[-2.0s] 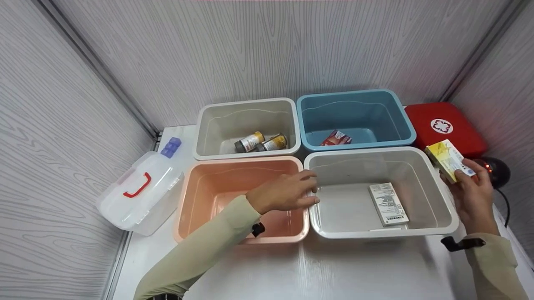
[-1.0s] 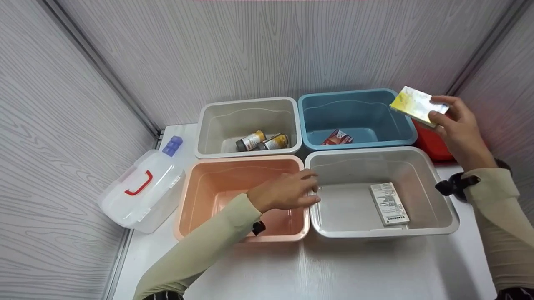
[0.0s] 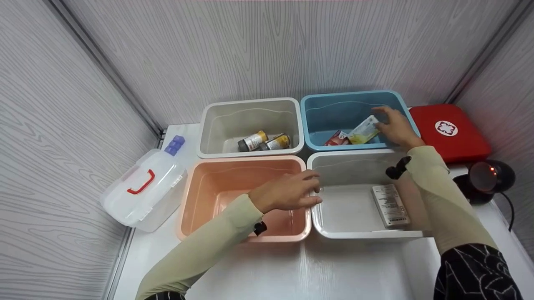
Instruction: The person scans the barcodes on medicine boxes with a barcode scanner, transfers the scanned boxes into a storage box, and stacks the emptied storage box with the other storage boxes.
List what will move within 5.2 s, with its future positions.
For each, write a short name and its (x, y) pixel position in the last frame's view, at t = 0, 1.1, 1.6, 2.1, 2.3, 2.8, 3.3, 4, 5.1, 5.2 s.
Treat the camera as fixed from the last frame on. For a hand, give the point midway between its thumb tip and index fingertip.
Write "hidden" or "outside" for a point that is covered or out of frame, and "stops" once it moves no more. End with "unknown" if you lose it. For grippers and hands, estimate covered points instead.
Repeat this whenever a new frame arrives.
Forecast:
white medicine box with black print: (390, 205) (390, 205) (392, 211) (390, 205) (382, 190) (380, 157) (393, 149) (414, 142) (458, 156) (456, 158)
right hand: (370, 113) (365, 183) (365, 194) (377, 190) (376, 176) (382, 154) (396, 139) (425, 132) (467, 157) (465, 160)

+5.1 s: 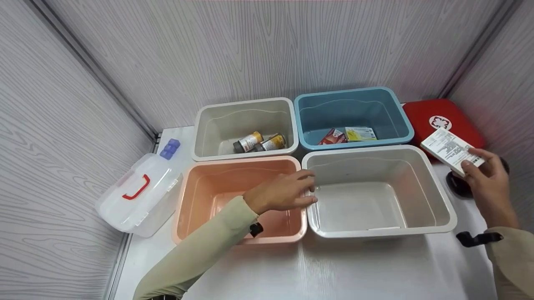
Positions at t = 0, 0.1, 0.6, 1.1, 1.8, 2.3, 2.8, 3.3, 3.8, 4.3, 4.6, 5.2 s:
white medicine box with black print: (451, 151) (450, 153) (449, 160) (454, 150) (411, 102) (344, 115) (322, 132) (322, 136) stops
small blue and white medicine box: (385, 228) (385, 228) (385, 228) (385, 228) (385, 228) (385, 228) (385, 228) (385, 228) (385, 228) (385, 228) (391, 223) (385, 216)
right hand: (461, 151) (459, 155) (455, 166) (463, 156) (421, 105) (350, 111) (328, 120) (320, 142) (323, 216) unknown

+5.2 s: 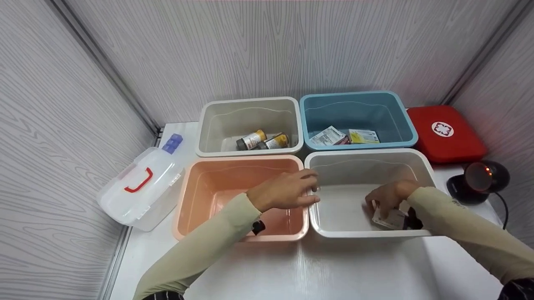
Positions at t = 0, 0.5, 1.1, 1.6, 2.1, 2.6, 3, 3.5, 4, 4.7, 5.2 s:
small blue and white medicine box: (389, 218) (368, 166) (390, 157) (441, 150) (463, 153) (459, 171) (454, 181) (461, 171) (454, 128) (381, 101) (337, 109)
right hand: (372, 211) (358, 163) (383, 142) (439, 130) (464, 143) (460, 163) (457, 174) (467, 165) (456, 122) (383, 93) (338, 100)

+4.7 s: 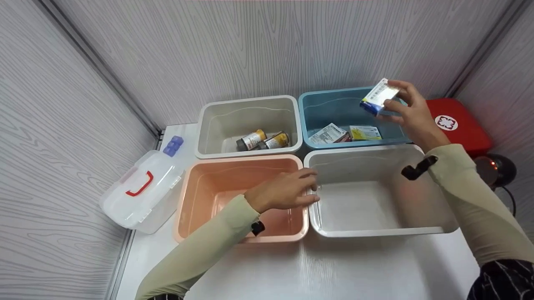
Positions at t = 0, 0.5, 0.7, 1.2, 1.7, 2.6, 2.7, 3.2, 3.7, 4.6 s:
small blue and white medicine box: (379, 97) (334, 106) (326, 113) (317, 132) stops
white plastic storage box: (380, 192) (380, 192) (380, 192) (380, 192) (380, 192) (380, 192) (380, 192) (380, 192) (379, 192) (397, 181)
left hand: (312, 191) (313, 191) (313, 190) (312, 191) (313, 190) (313, 190) (313, 190) (314, 182) (313, 173) (318, 155)
right hand: (382, 88) (336, 97) (328, 101) (325, 106) (368, 132) (444, 176) (443, 180) (437, 186) (439, 184) (466, 175)

